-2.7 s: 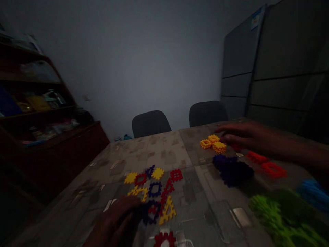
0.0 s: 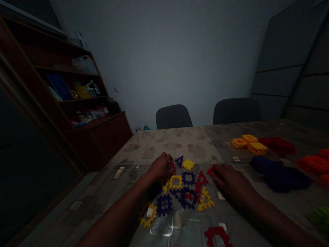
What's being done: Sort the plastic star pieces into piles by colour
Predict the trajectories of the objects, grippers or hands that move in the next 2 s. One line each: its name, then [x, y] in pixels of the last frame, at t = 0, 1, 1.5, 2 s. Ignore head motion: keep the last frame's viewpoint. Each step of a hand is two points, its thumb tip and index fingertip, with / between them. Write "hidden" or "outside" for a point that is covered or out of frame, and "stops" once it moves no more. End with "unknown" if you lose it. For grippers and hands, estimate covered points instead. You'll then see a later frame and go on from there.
red square frame piece: [173, 167] [214, 232] hidden hidden
left hand: [175, 168]/[172, 164] [214, 220]/[203, 217] [190, 203]/[192, 200] [189, 203]/[193, 201]
right hand: [217, 178]/[212, 171] [225, 242]/[206, 210] [226, 237]/[218, 234] [218, 245]/[207, 227]

